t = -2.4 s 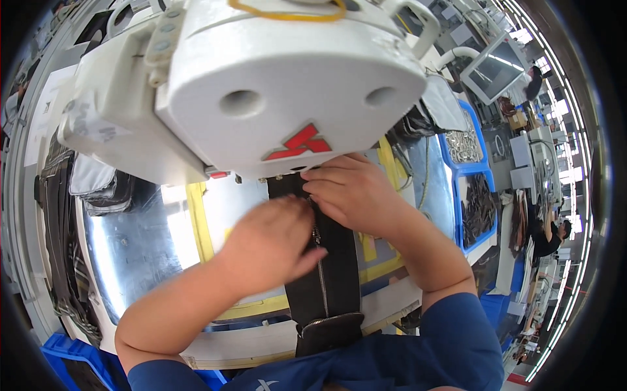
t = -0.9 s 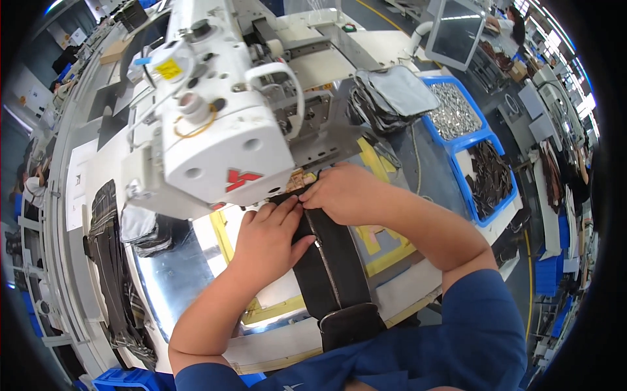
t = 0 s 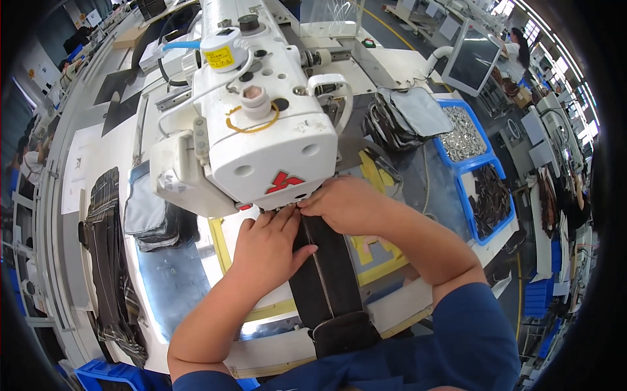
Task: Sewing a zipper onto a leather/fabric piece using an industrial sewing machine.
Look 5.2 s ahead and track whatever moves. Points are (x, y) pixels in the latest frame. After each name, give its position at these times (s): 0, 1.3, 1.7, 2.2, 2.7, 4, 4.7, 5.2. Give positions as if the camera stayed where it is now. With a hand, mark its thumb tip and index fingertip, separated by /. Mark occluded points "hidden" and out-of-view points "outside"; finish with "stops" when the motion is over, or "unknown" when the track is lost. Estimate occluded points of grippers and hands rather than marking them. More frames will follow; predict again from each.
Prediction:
dark fabric panel with zipper: (320, 277) (316, 278) (307, 277) (311, 274) (320, 270) (333, 277) stops
left hand: (309, 249)/(295, 213) (307, 258)/(289, 215) (295, 257)/(281, 215) (302, 257)/(283, 214) (314, 259)/(301, 215) (331, 265)/(322, 226) (331, 268)/(316, 221) (330, 267)/(316, 218)
right hand: (323, 211)/(305, 211) (319, 215)/(299, 214) (310, 218)/(291, 214) (450, 128)/(449, 124) (451, 142)/(451, 143) (330, 213)/(324, 208) (321, 209)/(321, 205) (330, 217)/(319, 203)

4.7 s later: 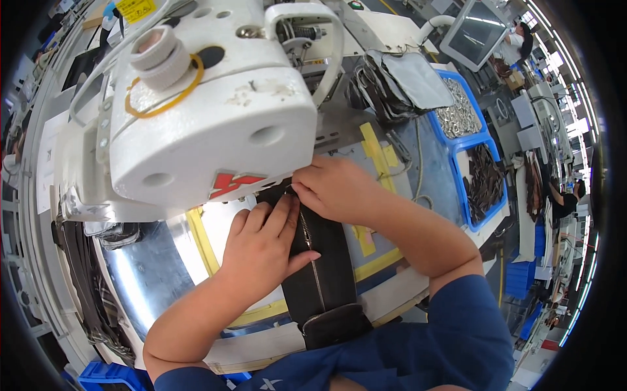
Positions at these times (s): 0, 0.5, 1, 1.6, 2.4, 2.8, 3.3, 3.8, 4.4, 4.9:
dark fabric panel with zipper: (315, 264) (315, 266) (313, 262) (303, 267) (297, 269) (292, 270) (295, 271) (297, 276) stops
small silver metal ring: (291, 191) (294, 192) (293, 193) (274, 188) hidden hidden hidden (266, 187) stops
left hand: (312, 257)/(294, 204) (311, 255)/(293, 200) (308, 254)/(292, 202) (297, 248)/(279, 195) (289, 246)/(267, 195) (286, 245)/(263, 198) (299, 247)/(263, 195) (309, 259)/(263, 193) (303, 254)/(261, 192) (309, 269)/(258, 196)
right hand: (299, 189)/(299, 183) (310, 199)/(297, 182) (311, 207)/(300, 188) (296, 202)/(289, 189) (290, 205)/(287, 195) (285, 210)/(280, 197) (287, 247)/(279, 192) stops

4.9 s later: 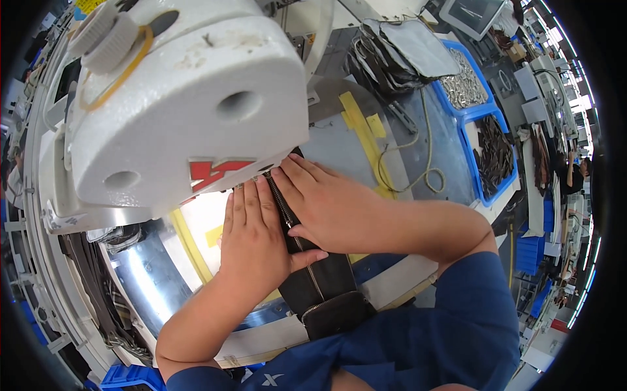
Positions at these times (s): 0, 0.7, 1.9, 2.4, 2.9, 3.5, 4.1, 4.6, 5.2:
dark fabric panel with zipper: (308, 261) (304, 255) (307, 257) (306, 256) (310, 258) (344, 212) (352, 169) (358, 179) (350, 215)
left hand: (318, 253)/(259, 180) (324, 264)/(258, 186) (309, 239)/(260, 172) (308, 239)/(261, 173) (313, 235)/(264, 171) (339, 185)/(286, 122) (343, 139)/(290, 87) (344, 154)/(292, 102) (339, 179)/(292, 125)
right hand: (294, 231)/(281, 172) (295, 229)/(279, 172) (292, 226)/(276, 169) (292, 228)/(277, 170) (294, 226)/(279, 166) (301, 167)/(285, 121) (299, 137)/(287, 98) (308, 128)/(295, 96) (307, 157)/(291, 120)

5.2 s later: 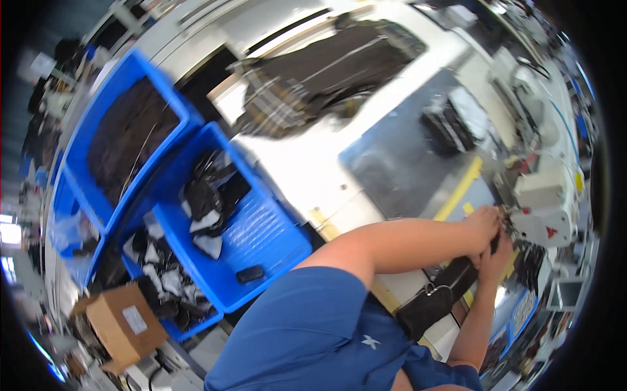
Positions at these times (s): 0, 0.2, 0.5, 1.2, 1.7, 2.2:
dark fabric panel with zipper: (451, 282) (446, 280) (449, 268) stops
left hand: (473, 265)/(492, 224) (470, 263)/(482, 235) (463, 256)/(485, 217) (454, 254)/(485, 217) (456, 253)/(487, 219) (451, 259)/(485, 218)
right hand: (485, 241)/(501, 224) (475, 243)/(492, 229) (471, 246)/(487, 233) (465, 245)/(491, 228) (464, 246)/(489, 228) (464, 250)/(484, 234)

